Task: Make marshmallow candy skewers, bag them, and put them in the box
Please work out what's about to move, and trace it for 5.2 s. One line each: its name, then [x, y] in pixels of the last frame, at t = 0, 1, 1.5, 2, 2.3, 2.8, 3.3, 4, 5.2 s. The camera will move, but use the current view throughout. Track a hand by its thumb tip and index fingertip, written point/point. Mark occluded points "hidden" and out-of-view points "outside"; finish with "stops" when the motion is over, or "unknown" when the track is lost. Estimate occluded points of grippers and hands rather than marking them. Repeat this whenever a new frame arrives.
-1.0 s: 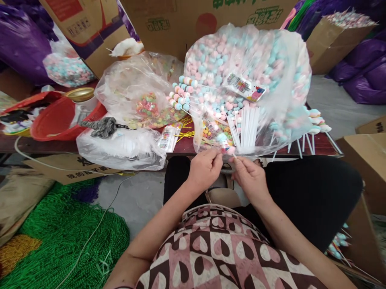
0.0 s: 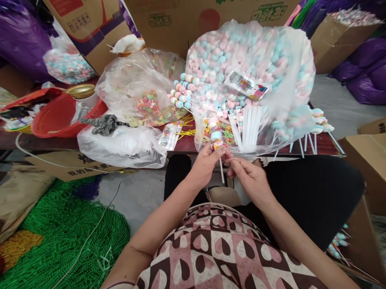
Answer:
pastel marshmallow skewer: [216, 137] [227, 146] [229, 145] [217, 137] [219, 134] [215, 136] [217, 136] [215, 136] [209, 135]
clear printed candy wrapper: [215, 133] [229, 141] [231, 140] [218, 133] [218, 131] [214, 133] [215, 133] [213, 132] [208, 134]
left hand: [228, 147]/[226, 150] [228, 157]/[228, 162] [230, 156]/[227, 159] [217, 145]/[218, 149] [218, 145]/[222, 146] [219, 145]/[218, 147] [221, 148]/[219, 142] [213, 150]/[217, 153] [219, 147]/[218, 155]
right hand: [231, 161]/[226, 166] [232, 155]/[227, 157] [233, 157]/[231, 159] [228, 159]/[225, 159] [217, 167]/[213, 169] [222, 165]/[215, 165] [227, 165]/[219, 164] [225, 164]/[219, 161] [224, 161]/[218, 164]

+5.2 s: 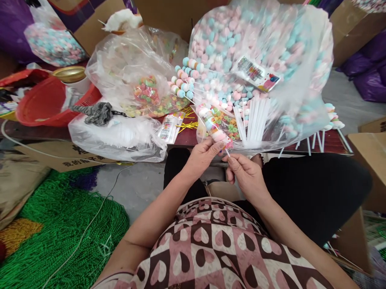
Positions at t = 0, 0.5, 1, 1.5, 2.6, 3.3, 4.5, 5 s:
pastel marshmallow skewer: [214, 129] [212, 128] [217, 126] [215, 131] [224, 127] [154, 116] [169, 113] [178, 114]
clear printed candy wrapper: [213, 128] [213, 129] [217, 126] [215, 129] [225, 125] [153, 114] [169, 111] [178, 111]
left hand: [225, 142]/[223, 150] [228, 146]/[227, 153] [235, 143]/[237, 137] [229, 147]/[226, 159] [217, 146]/[214, 154] [163, 125]/[168, 133] [175, 127]/[176, 135] [178, 127]/[181, 138]
right hand: [229, 158]/[222, 160] [231, 155]/[224, 160] [224, 160]/[220, 171] [242, 151]/[235, 154] [212, 133]/[216, 124] [192, 123]/[192, 128] [182, 124]/[183, 125] [183, 130]/[184, 133]

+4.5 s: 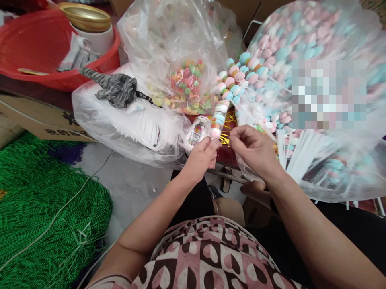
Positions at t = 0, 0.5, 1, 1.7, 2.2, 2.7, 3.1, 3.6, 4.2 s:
pastel marshmallow skewer: [219, 119] [229, 123] [240, 123] [285, 158] [289, 150] [281, 143] [278, 146] [313, 179] [292, 183]
clear printed candy wrapper: [220, 116] [230, 120] [242, 119] [287, 155] [292, 147] [284, 140] [280, 143] [315, 176] [295, 182]
gold twist tie: [226, 136] [225, 141] [231, 144] [261, 166] [271, 167] [266, 162] [268, 165] hidden hidden
right hand: [230, 137]/[229, 138] [228, 144]/[226, 147] [234, 152]/[231, 145] [270, 174]/[256, 156] [273, 164]/[269, 169] [269, 164]/[263, 161] [272, 167]/[269, 171] [328, 157]/[315, 158] [302, 181]/[296, 182]

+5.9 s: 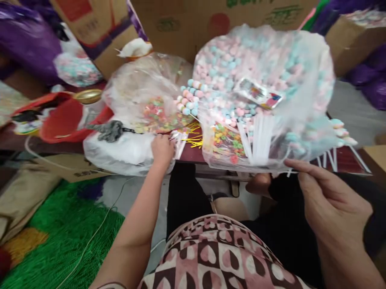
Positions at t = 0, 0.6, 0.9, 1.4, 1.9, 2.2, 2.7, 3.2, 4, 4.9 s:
clear printed candy wrapper: [177, 143] [177, 143] [177, 143] [178, 143] [190, 144] [222, 158] [227, 167] [232, 168] [248, 153] [242, 152]
pastel marshmallow skewer: hidden hidden hidden hidden hidden hidden hidden hidden [334, 131] [299, 152]
left hand: [173, 139]/[170, 137] [169, 137]/[170, 139] [170, 137]/[169, 138] [171, 137]/[169, 137] [190, 145]/[193, 146] [219, 162]/[220, 153] [224, 164]/[216, 173] [226, 164]/[218, 175] [242, 153]/[237, 154] [231, 153]/[229, 154]
right hand: [289, 173]/[282, 162] [238, 177]/[229, 172] [236, 181]/[227, 175] [233, 180]/[226, 175] [231, 160]/[225, 159] [229, 155]/[230, 160] [234, 163]/[237, 173] [247, 157]/[250, 176] [351, 150]/[349, 155] [360, 172]/[349, 174]

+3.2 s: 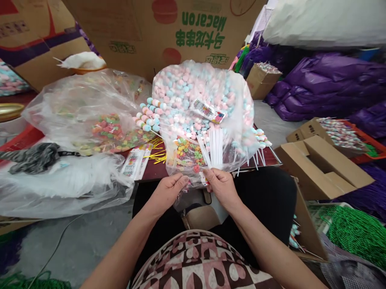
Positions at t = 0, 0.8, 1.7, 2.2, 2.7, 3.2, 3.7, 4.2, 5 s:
clear printed candy wrapper: [194, 180] [206, 163] [200, 164] [201, 171] [199, 170] [198, 171] [198, 174] [202, 180] [184, 165]
pastel marshmallow skewer: hidden [261, 138] [240, 157] [236, 166] [236, 165] [243, 170] [237, 179] [226, 179] [209, 178]
left hand: [189, 177]/[184, 189] [201, 164]/[198, 166] [190, 166]/[190, 167] [191, 169]/[194, 169] [188, 168]/[190, 170] [187, 171]/[188, 173] [187, 174]/[190, 173] [190, 177]/[194, 176] [180, 164]/[183, 140]
right hand: [204, 168]/[210, 184] [272, 150]/[272, 154] [271, 167]/[268, 169] [269, 171]/[267, 173] [268, 173]/[266, 173] [272, 176]/[270, 177] [275, 184]/[270, 185] [261, 186]/[256, 188] [232, 192]/[227, 199]

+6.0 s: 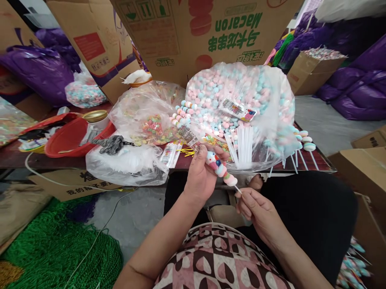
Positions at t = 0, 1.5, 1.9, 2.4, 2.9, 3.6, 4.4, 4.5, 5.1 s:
clear printed candy wrapper: [198, 146] [197, 160] [199, 158] [190, 183] [192, 187] [161, 173] [146, 177] [148, 180] [180, 167]
pastel marshmallow skewer: [220, 169] [217, 185] [217, 186] [209, 196] [206, 194] [176, 182] [157, 181] [160, 183] [188, 173]
left hand: [207, 143]/[212, 147] [218, 171]/[223, 181] [222, 181]/[229, 182] [199, 178]/[207, 168] [203, 188]/[210, 178] [170, 182]/[181, 171] [147, 167]/[151, 169] [151, 171]/[157, 173] [201, 180]/[205, 176]
right hand: [242, 191]/[236, 196] [234, 212]/[229, 216] [232, 213]/[223, 219] [231, 221]/[226, 226] [226, 223]/[222, 225] [192, 200]/[195, 206] [172, 190]/[175, 191] [175, 192]/[177, 193] [207, 194]/[203, 197]

